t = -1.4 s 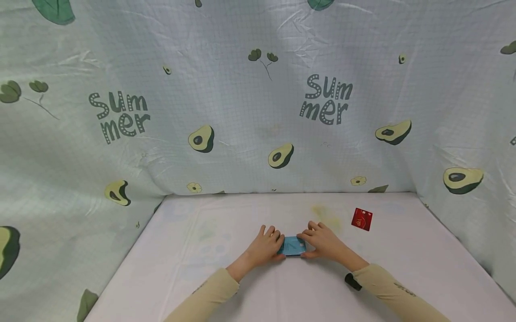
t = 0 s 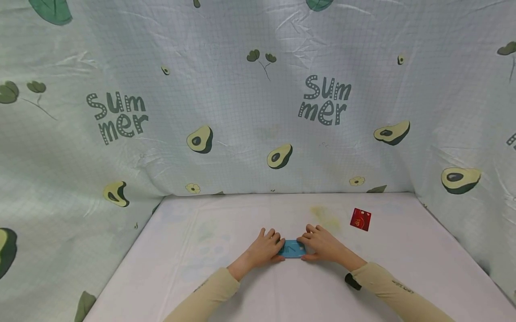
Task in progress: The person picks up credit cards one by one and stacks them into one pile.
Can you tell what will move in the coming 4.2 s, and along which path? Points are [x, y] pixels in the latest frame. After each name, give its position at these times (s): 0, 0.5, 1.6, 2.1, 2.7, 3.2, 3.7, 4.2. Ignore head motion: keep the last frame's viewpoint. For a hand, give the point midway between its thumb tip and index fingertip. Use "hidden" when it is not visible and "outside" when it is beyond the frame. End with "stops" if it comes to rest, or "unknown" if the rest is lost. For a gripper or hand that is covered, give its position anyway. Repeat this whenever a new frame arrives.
left hand: [281, 250] [281, 250] [280, 249] [281, 249] [294, 248] [312, 249] [334, 248] [351, 238]
right hand: [295, 250] [295, 251] [295, 250] [299, 249] [322, 243] [342, 237] [358, 228] [363, 219]

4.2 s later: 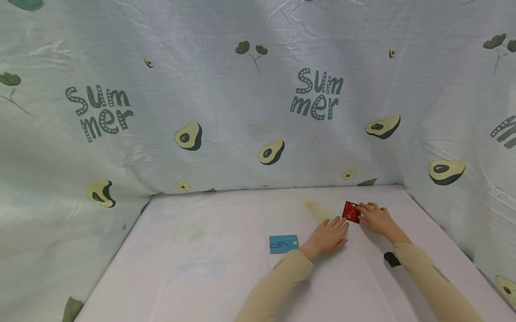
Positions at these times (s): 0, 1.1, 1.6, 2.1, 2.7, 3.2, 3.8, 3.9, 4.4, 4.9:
red credit card: [352, 212] [352, 213] [349, 220] [349, 222] [349, 222] [349, 225] [349, 229] stops
right hand: [355, 212] [354, 217] [355, 226] [353, 230] [351, 224] [350, 227] [348, 232] stops

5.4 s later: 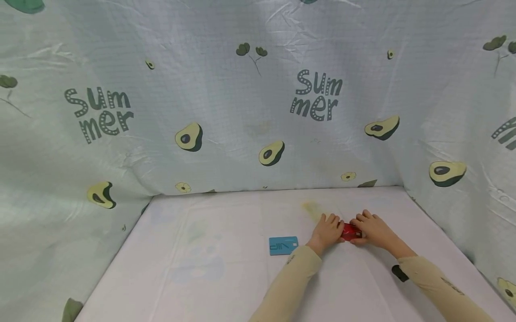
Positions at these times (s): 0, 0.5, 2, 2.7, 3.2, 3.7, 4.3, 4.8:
red credit card: [351, 232] [350, 233] [336, 242] [325, 249] [312, 250] [302, 248] [293, 245] [289, 242]
left hand: [340, 231] [340, 231] [326, 241] [314, 250] [301, 251] [292, 249] [284, 245] [278, 242]
right hand: [348, 233] [347, 234] [332, 242] [320, 250] [308, 250] [298, 249] [291, 245] [289, 242]

